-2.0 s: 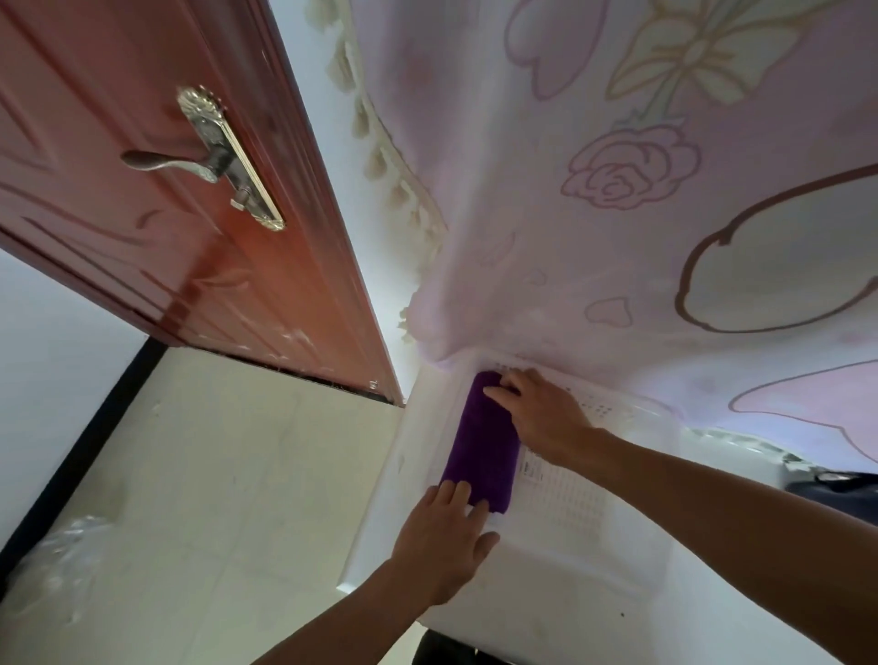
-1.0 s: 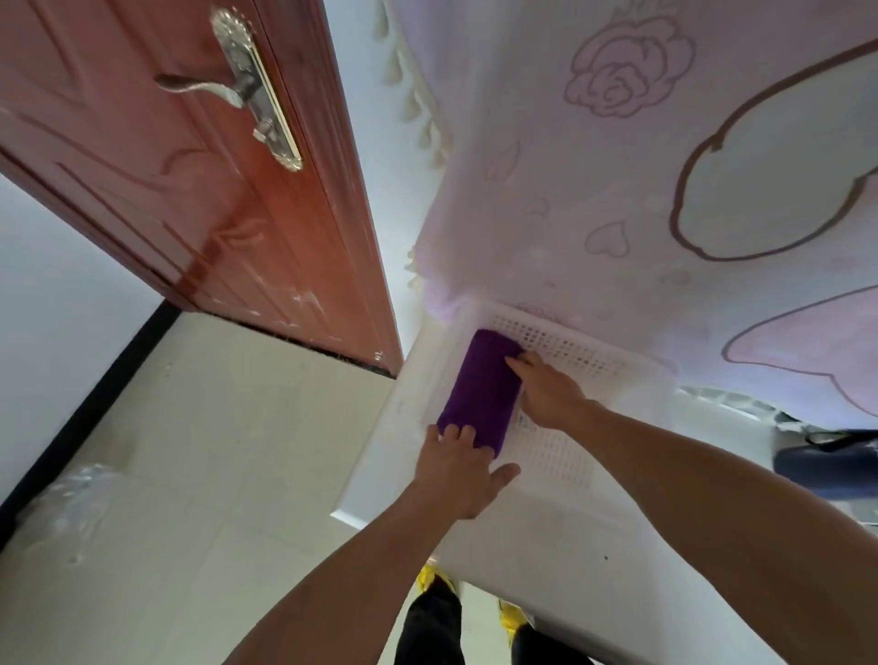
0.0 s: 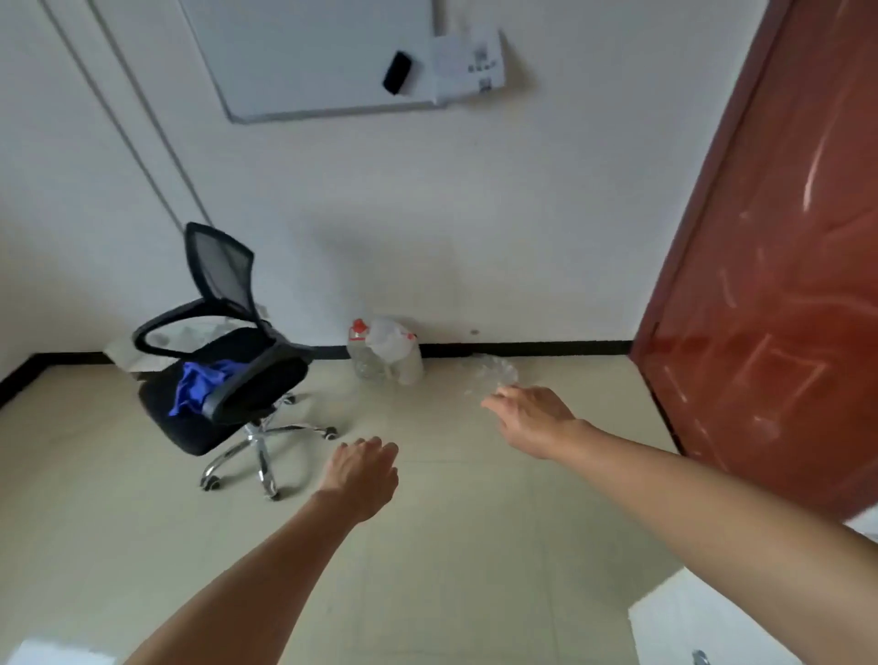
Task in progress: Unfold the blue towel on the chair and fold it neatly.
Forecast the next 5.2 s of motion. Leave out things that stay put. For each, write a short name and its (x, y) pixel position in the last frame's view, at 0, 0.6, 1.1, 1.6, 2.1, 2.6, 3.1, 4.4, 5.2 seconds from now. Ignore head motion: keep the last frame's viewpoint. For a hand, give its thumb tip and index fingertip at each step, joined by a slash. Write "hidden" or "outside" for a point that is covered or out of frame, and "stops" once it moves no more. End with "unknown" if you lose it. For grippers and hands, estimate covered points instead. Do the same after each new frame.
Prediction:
blue towel: (203, 385) (203, 385) (203, 385) (203, 385) (203, 385) (203, 385) (186, 380) (182, 388) (214, 381)
left hand: (397, 462)/(389, 455) (78, 479)/(76, 482) (16, 404)/(16, 408) (15, 370)/(23, 372) (92, 358)/(102, 361) (161, 370)/(163, 374) (179, 358)/(177, 358) (176, 368)/(173, 369) (224, 330)/(220, 336)
right hand: (509, 411)/(489, 403) (192, 406)/(177, 405) (137, 359)/(129, 361) (137, 354)/(142, 353) (175, 371)/(187, 370) (221, 366)/(237, 370) (201, 387)/(198, 389) (189, 407)/(182, 409) (256, 372)/(259, 386)

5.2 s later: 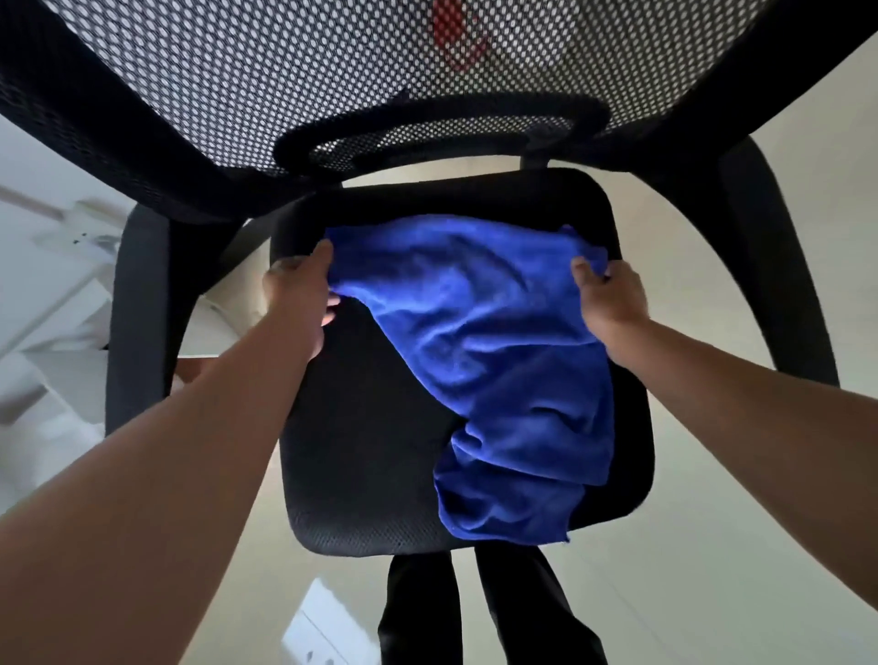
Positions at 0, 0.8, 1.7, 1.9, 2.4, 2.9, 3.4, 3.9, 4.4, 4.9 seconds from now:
blue towel: (494, 357) (484, 372) (490, 347) (494, 350) (460, 359) (458, 357) (459, 356) (464, 337) (469, 363) (474, 362)
left hand: (329, 235)/(332, 259) (341, 282)/(315, 300) (431, 353)/(414, 368) (427, 336)/(413, 340) (360, 408)/(326, 409) (318, 349)/(311, 368) (397, 427)/(392, 424) (364, 344)/(361, 373) (401, 423)/(385, 428) (449, 395)/(445, 384)
right hand: (581, 253)/(592, 275) (548, 261)/(579, 288) (583, 392)/(590, 414) (607, 361)/(603, 377) (583, 392)/(601, 393) (585, 301)/(602, 294) (559, 431)/(583, 459) (602, 341)/(608, 364) (576, 507)/(594, 506) (582, 437)/(585, 453)

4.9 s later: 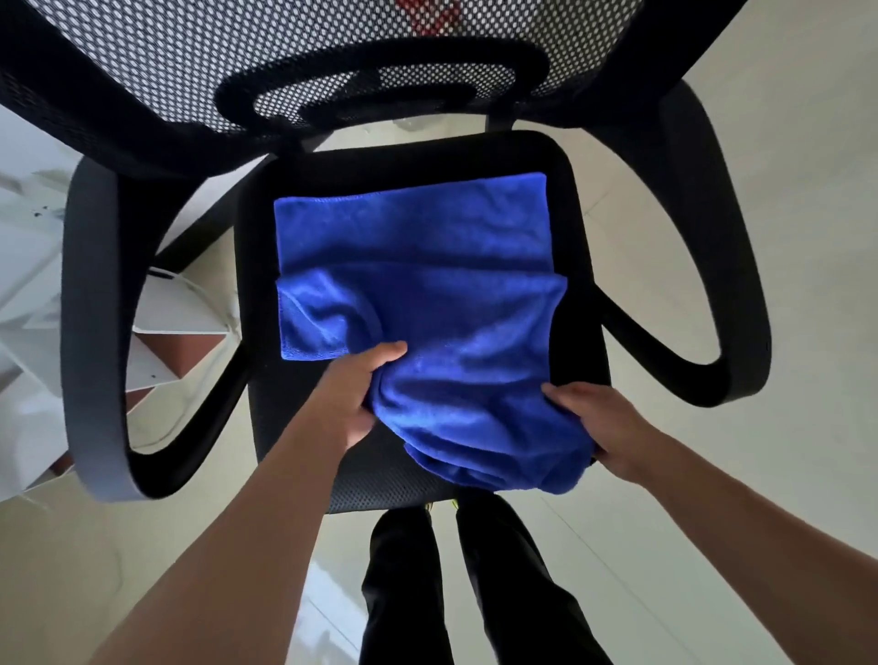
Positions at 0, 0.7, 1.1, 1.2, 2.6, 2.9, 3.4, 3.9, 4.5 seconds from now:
blue towel: (439, 322) (434, 292) (421, 332) (415, 361) (415, 651) (415, 580) (427, 408) (421, 347) (415, 345)
left hand: (411, 351)/(410, 343) (406, 381)/(399, 392) (325, 454)/(321, 443) (312, 482)/(312, 481) outside (223, 656)/(215, 661) (220, 309)/(226, 318) (279, 221)/(278, 219) (285, 229)/(283, 251)
right hand: (542, 389)/(545, 405) (539, 409)/(544, 411) (550, 423)/(552, 423) (546, 455)/(546, 457) outside (664, 609)/(653, 577) (625, 284)/(628, 312) (546, 202)/(551, 223) (536, 247)/(549, 277)

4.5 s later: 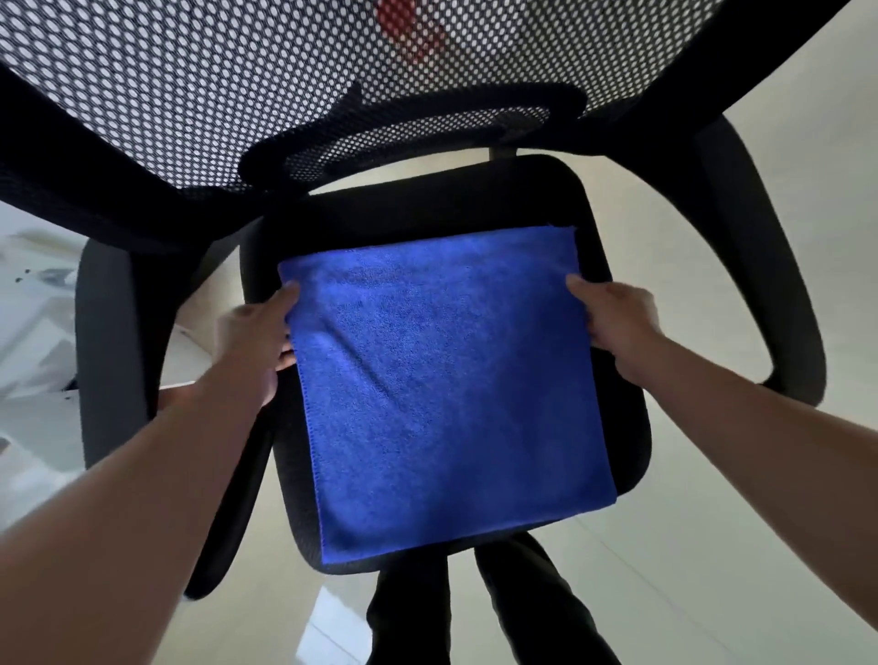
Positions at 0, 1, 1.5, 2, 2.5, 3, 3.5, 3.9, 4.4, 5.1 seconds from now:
blue towel: (446, 389) (453, 398) (459, 418) (461, 419) (480, 446) (466, 378) (462, 368) (463, 363) (464, 371) (461, 374)
left hand: (298, 281)/(295, 302) (341, 559)/(330, 564) (340, 592)/(332, 585) (364, 598)/(356, 612) (299, 542)/(302, 560) (306, 328)/(314, 335) (378, 314)/(388, 315) (350, 454)/(338, 466) (336, 473)/(321, 473) (455, 425)/(446, 395)
right hand: (563, 278)/(576, 306) (603, 485)/(608, 496) (623, 515)/(626, 504) (593, 530)/(595, 528) (665, 461)/(672, 489) (598, 284)/(584, 306) (517, 282)/(501, 281) (597, 375)/(611, 371) (612, 401)/(621, 395) (613, 389)/(617, 389)

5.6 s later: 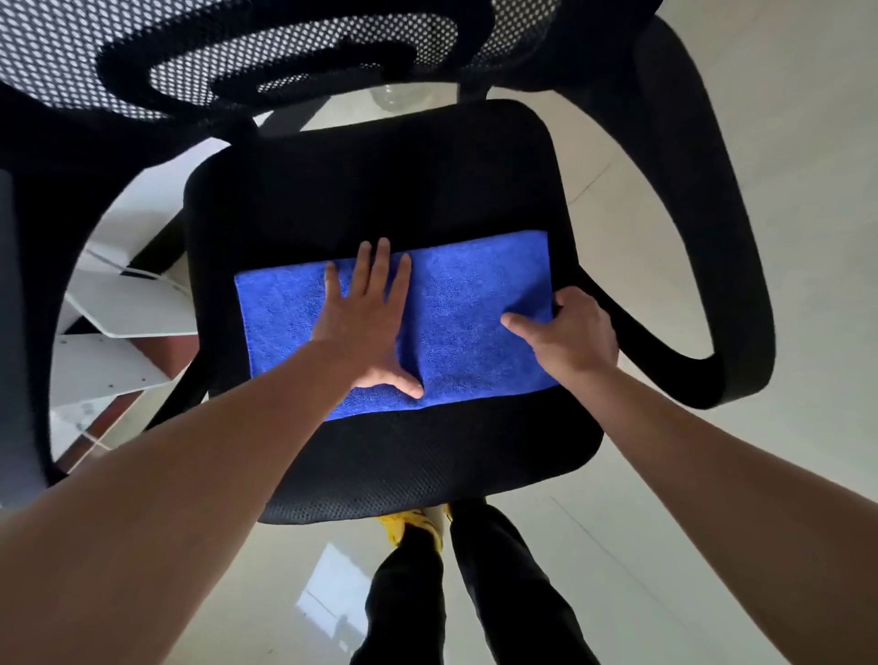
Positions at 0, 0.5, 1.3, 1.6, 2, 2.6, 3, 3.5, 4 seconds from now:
blue towel: (405, 324) (428, 329) (348, 319) (336, 343) (336, 339) (343, 341) (421, 332) (412, 334) (404, 372)
left hand: (425, 395)/(400, 252) (419, 361)/(377, 243) (188, 347)/(192, 325) (323, 403)/(303, 312) (325, 412)/(292, 304) (326, 415)/(295, 307) (366, 314)/(383, 306) (361, 206)/(379, 291) (340, 364)/(331, 330)
right hand: (505, 311)/(544, 319) (537, 302)/(552, 302) (270, 342)/(301, 301) (382, 264)/(376, 266) (384, 357)/(377, 361) (365, 386)/(414, 370) (473, 329)/(490, 319) (466, 365)/(471, 339) (491, 401)/(461, 379)

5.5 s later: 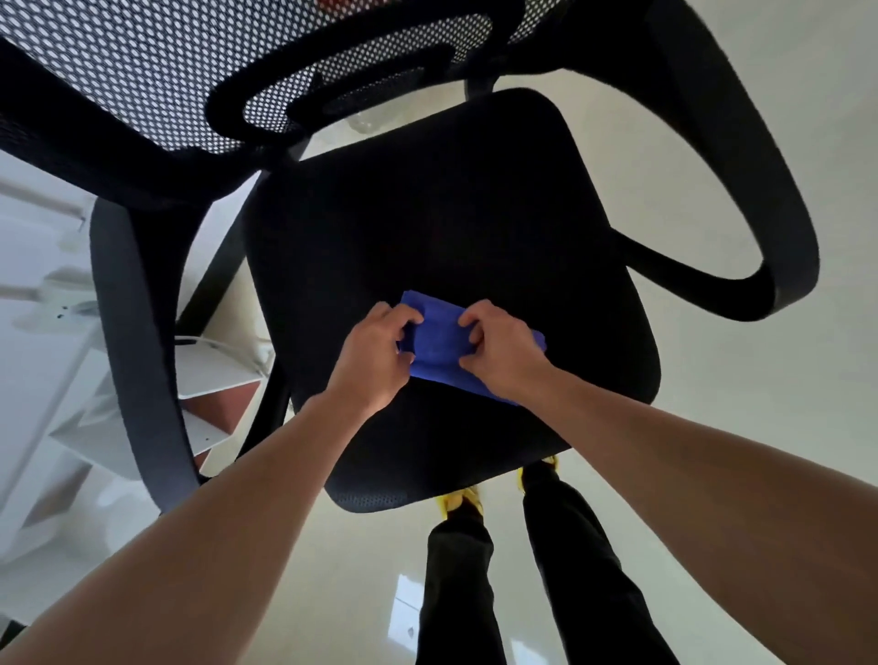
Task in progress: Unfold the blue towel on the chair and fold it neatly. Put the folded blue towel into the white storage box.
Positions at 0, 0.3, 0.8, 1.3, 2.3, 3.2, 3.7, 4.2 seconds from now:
blue towel: (460, 346) (463, 351) (502, 417) outside hidden hidden hidden outside
left hand: (407, 355)/(419, 319) (424, 343)/(421, 306) (448, 420)/(454, 385) outside unknown
right hand: (468, 356)/(461, 323) (496, 385)/(500, 359) (533, 440)/(546, 397) outside unknown

